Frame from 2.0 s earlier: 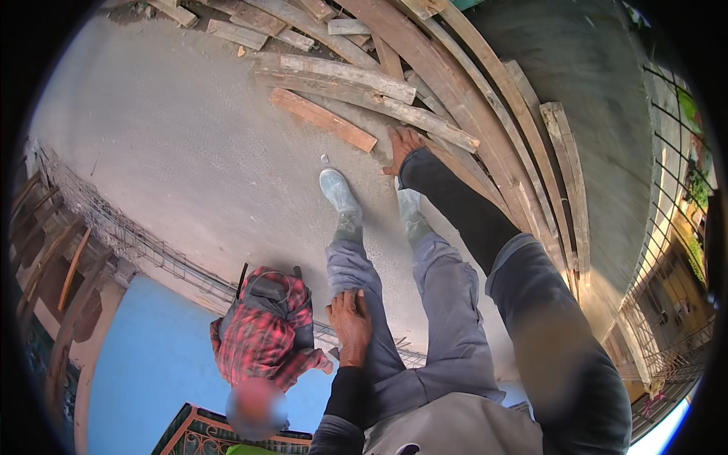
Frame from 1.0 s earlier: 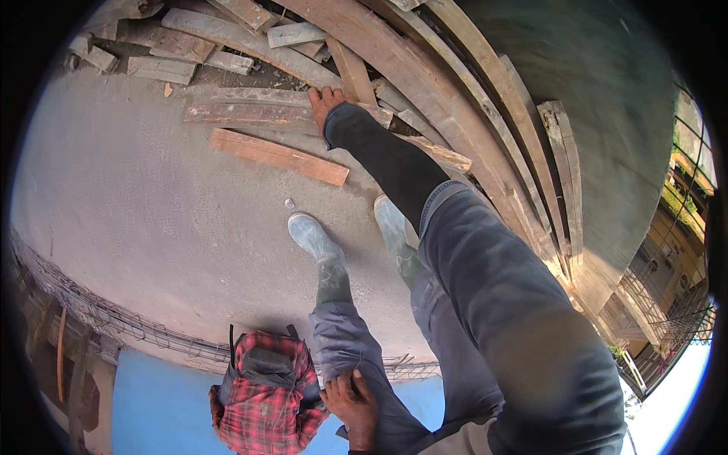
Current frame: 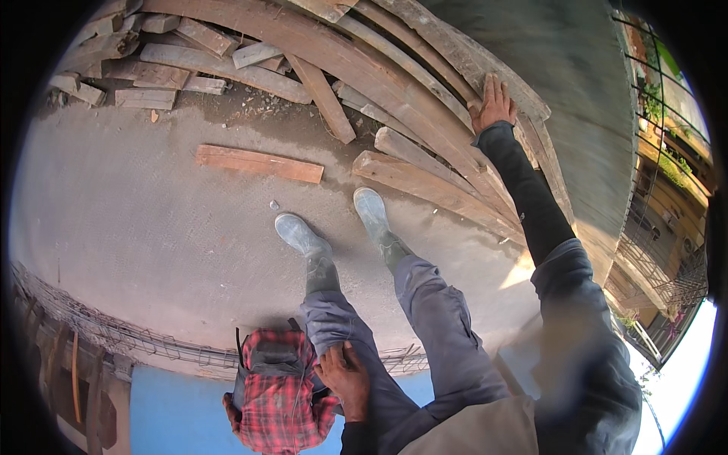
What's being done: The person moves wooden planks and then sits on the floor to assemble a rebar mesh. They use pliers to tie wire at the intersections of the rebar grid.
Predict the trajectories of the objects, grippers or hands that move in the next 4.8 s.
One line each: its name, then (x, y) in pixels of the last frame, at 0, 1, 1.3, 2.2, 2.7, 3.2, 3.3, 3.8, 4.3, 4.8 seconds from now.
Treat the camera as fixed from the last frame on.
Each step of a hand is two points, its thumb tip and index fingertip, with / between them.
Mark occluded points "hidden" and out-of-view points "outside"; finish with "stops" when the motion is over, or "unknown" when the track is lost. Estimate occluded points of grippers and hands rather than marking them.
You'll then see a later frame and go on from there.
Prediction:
pair of weathered grey planks: (461, 48) (480, 89) stops
short reddish plank: (259, 163) (264, 190) (311, 213) (433, 74) (398, 137) stops
long brown plank: (435, 189) (435, 189) (435, 189) (435, 189) (440, 190) (461, 176) (472, 168) (474, 156) stops
left hand: (347, 345)/(343, 345) (331, 350)/(326, 352) (330, 340)/(321, 339) (343, 192)/(334, 200) (338, 151)/(352, 162) (390, 120)/(373, 131) (411, 106)/(386, 120) (405, 109)/(376, 121) (327, 231)/(334, 230) (318, 319)/(319, 307)
right hand: (471, 101)/(487, 70) (294, 231)/(305, 206) (341, 266)/(356, 237) (466, 176)/(478, 166) (453, 203)/(433, 207) (478, 181)/(454, 184) (490, 175)/(466, 181) (471, 175)/(457, 180) (361, 249)/(355, 248) (374, 307)/(369, 304)

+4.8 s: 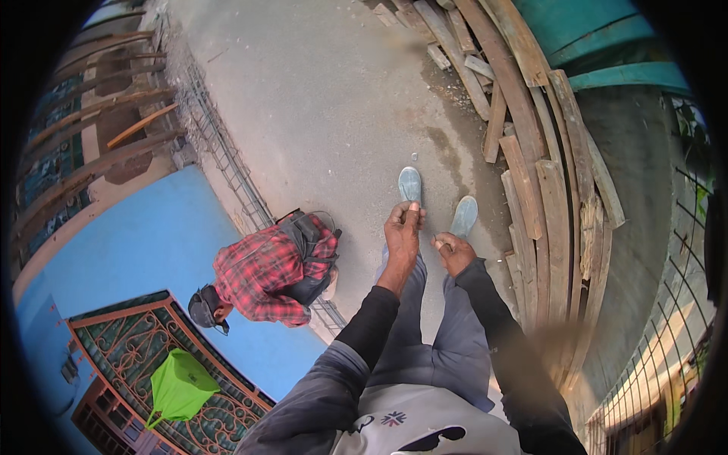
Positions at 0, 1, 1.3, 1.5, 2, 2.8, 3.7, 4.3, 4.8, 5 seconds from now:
left hand: (418, 205)/(420, 204) (393, 384)/(397, 380) (412, 420)/(423, 420) (418, 423)/(431, 422) (417, 439)/(430, 435) (417, 446)/(421, 443) outside (362, 383)/(364, 380) (351, 361)/(349, 360) (352, 361)/(352, 359)
right hand: (440, 242)/(436, 241) (450, 313)/(453, 308) (438, 343)/(435, 334) (420, 356)/(419, 346) (396, 386)/(398, 372) (408, 432)/(414, 427) (381, 429)/(387, 429) (384, 373)/(385, 373) (376, 362)/(376, 357) (376, 363)/(376, 359)

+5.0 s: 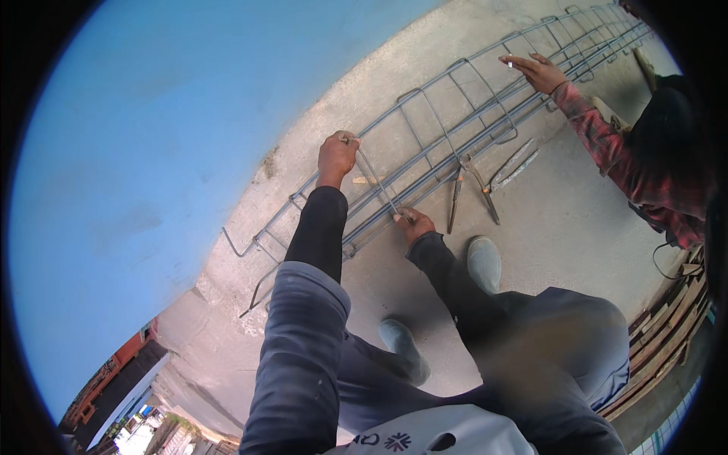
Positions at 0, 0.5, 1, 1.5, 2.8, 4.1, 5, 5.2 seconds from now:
thin tie wire: hidden hidden hidden hidden (431, 218) (398, 219) (406, 213) (400, 215)
left hand: (359, 141)/(352, 138) (348, 148)/(344, 143) (345, 151)/(340, 146) (375, 191)/(370, 199) (393, 207)/(392, 216) stops
right hand: (395, 217)/(398, 209) (400, 212)/(408, 214) (398, 215)/(405, 215) (401, 215)/(405, 216) (417, 235)/(416, 230) (407, 206)/(405, 210) (406, 215)/(410, 213) (400, 219)/(412, 214)

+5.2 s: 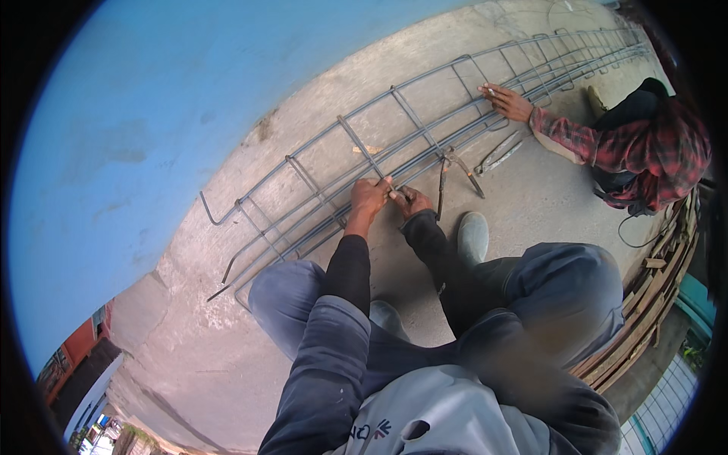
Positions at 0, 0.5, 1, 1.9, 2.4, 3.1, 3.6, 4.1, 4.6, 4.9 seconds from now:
metal pliers: (454, 172) (454, 172) (454, 172) (454, 172) (454, 172) (454, 172) (454, 172) (446, 168) (404, 166) (395, 194)
thin tie wire: (391, 190) (390, 193) (396, 191) (398, 190) (398, 199) (392, 190) (402, 193) (402, 204) stops
left hand: (390, 177)/(388, 189) (382, 177)/(380, 198) (390, 185)/(388, 178) (393, 189)/(392, 186) (396, 200)/(401, 193) (396, 193)/(392, 182) (401, 194)/(396, 183) (361, 123)/(348, 107) stops
right hand: (391, 194)/(400, 192) (394, 193)/(403, 197) (393, 192)/(401, 195) (395, 191)/(400, 196) (392, 200)/(396, 194) (403, 191)/(406, 189) (420, 202)/(425, 203) (437, 191)/(466, 164) (438, 192)/(441, 174) (446, 209)/(435, 188)

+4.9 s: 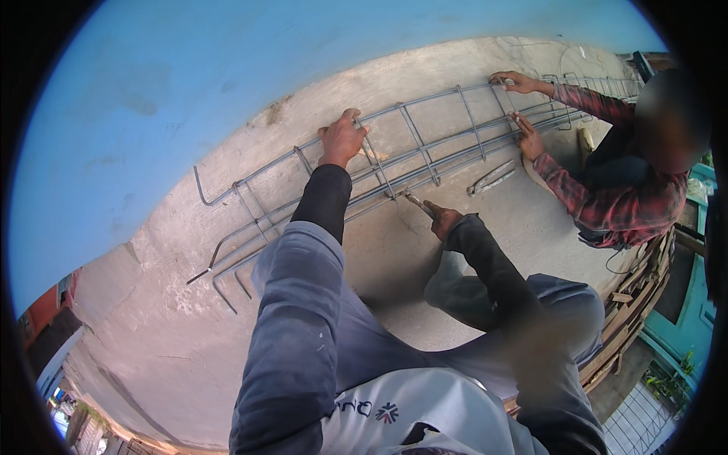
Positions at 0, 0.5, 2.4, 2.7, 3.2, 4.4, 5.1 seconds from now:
metal pliers: (421, 205) (407, 204) (415, 205) (419, 206) (417, 212) (411, 223) (419, 223)
thin tie wire: (400, 212) (394, 213) (395, 197) (400, 202) (401, 200) (383, 203) (389, 202)
left hand: (365, 129)/(355, 113) (364, 130)/(353, 115) (353, 125)/(344, 107) (361, 131)/(352, 114) (362, 131)/(353, 115) (409, 200)/(413, 207) (419, 200)/(420, 206)
right hand: (433, 224)/(425, 202) (433, 220)/(428, 203) (432, 209)/(436, 195) (440, 215)/(435, 196) (434, 226)/(430, 218) (432, 244)/(442, 241) (438, 248)/(445, 241)

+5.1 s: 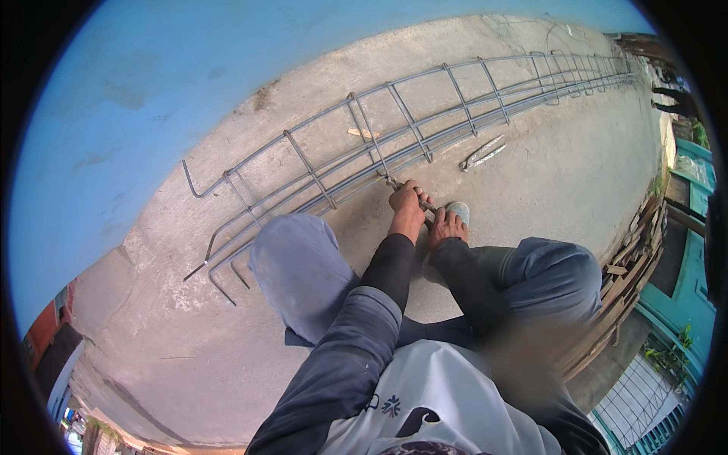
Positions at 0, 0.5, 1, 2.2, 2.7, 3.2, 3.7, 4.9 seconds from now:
metal pliers: (416, 198) (413, 207) (411, 213) (394, 212) (455, 125) (498, 140) (497, 139) hidden
thin tie wire: (386, 179) (384, 178) (387, 177) hidden (400, 179) (381, 149) (375, 70) (357, 35)
left hand: (415, 176)/(416, 182) (409, 177)/(410, 185) (411, 181)/(414, 187) (386, 190)/(395, 190) (409, 176)/(417, 180) (379, 150)/(386, 148) (381, 75)/(385, 74) (329, 65)/(316, 74)
right hand: (435, 223)/(442, 215) (414, 237)/(420, 237) (410, 228)/(405, 242) (416, 231)/(395, 225) (476, 147)/(472, 141) (492, 161)/(504, 146) (391, 87)/(385, 94) (365, 47)/(364, 54)

